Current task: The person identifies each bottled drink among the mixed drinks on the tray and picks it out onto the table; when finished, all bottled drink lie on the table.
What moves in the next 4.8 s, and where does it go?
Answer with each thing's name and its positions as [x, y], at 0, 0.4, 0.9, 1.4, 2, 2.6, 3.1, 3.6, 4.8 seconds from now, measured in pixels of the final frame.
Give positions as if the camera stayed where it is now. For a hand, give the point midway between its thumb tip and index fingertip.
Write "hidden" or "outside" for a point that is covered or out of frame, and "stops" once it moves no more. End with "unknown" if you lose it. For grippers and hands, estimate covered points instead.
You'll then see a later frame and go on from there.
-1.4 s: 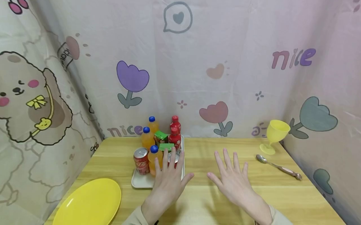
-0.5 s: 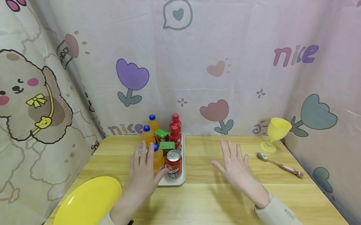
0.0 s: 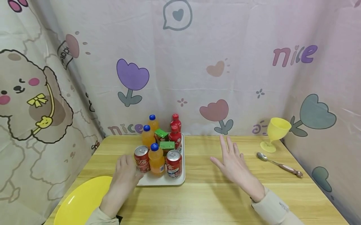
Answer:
red drink bottle: [175, 137] [175, 137] [175, 137] [175, 137] [175, 137] [175, 137] [175, 136] [177, 135] [203, 129]

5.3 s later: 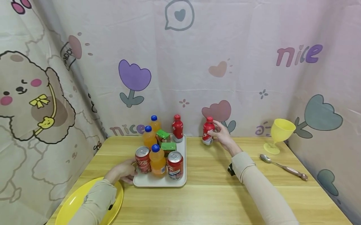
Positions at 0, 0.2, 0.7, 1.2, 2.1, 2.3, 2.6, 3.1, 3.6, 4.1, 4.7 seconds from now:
right hand: [207, 126] [207, 126] [207, 126] [206, 117] [178, 124] [178, 125] [177, 125] [175, 126] [173, 127] [173, 126] [176, 121]

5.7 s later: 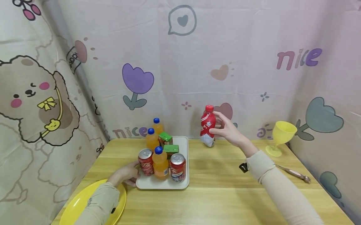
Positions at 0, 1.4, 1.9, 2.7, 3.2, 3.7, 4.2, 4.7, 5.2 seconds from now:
red drink bottle: [208, 126] [226, 130] [225, 131] [225, 132] [224, 135] stops
right hand: [207, 122] [226, 127] [227, 130] [228, 131] [232, 126] [211, 136] [184, 145] [168, 153] [157, 157]

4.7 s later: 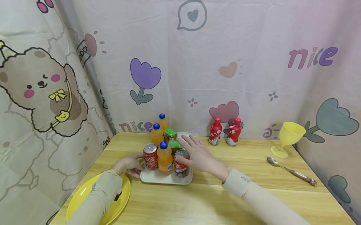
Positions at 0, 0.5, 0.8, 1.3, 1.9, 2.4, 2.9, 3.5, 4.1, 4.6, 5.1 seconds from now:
orange soda bottle with blue cap: [165, 158] [165, 158] [165, 158] [164, 160] [162, 158] [168, 143] [185, 136] [210, 129] [230, 128] [241, 136] [247, 140]
right hand: [172, 149] [162, 153] [160, 153] [159, 156] [156, 153] [165, 138] [183, 127] [209, 121] [230, 120] [240, 128] [248, 133]

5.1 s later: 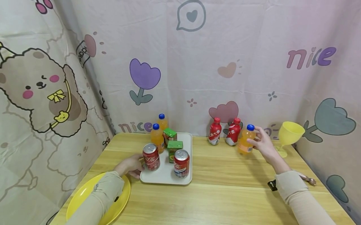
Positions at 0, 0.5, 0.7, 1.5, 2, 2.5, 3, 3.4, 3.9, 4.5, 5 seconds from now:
right hand: [247, 133] [251, 136] [252, 137] [254, 134] [230, 134] [191, 140] [174, 135] [165, 134] [158, 133] [154, 133] [153, 133]

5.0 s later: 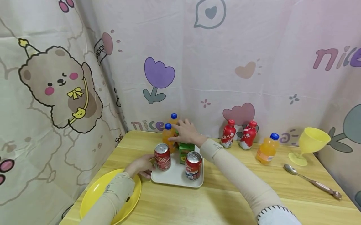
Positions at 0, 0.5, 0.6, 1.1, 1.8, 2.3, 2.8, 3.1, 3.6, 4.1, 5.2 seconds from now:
orange soda bottle with blue cap: [169, 138] [168, 138] [168, 137] [171, 125] [188, 113] [216, 116] [227, 129] [225, 134] [221, 140] [219, 143] [219, 143]
right hand: [165, 133] [163, 134] [163, 133] [166, 118] [186, 105] [215, 105] [226, 119] [224, 126] [218, 133] [216, 137] [218, 132]

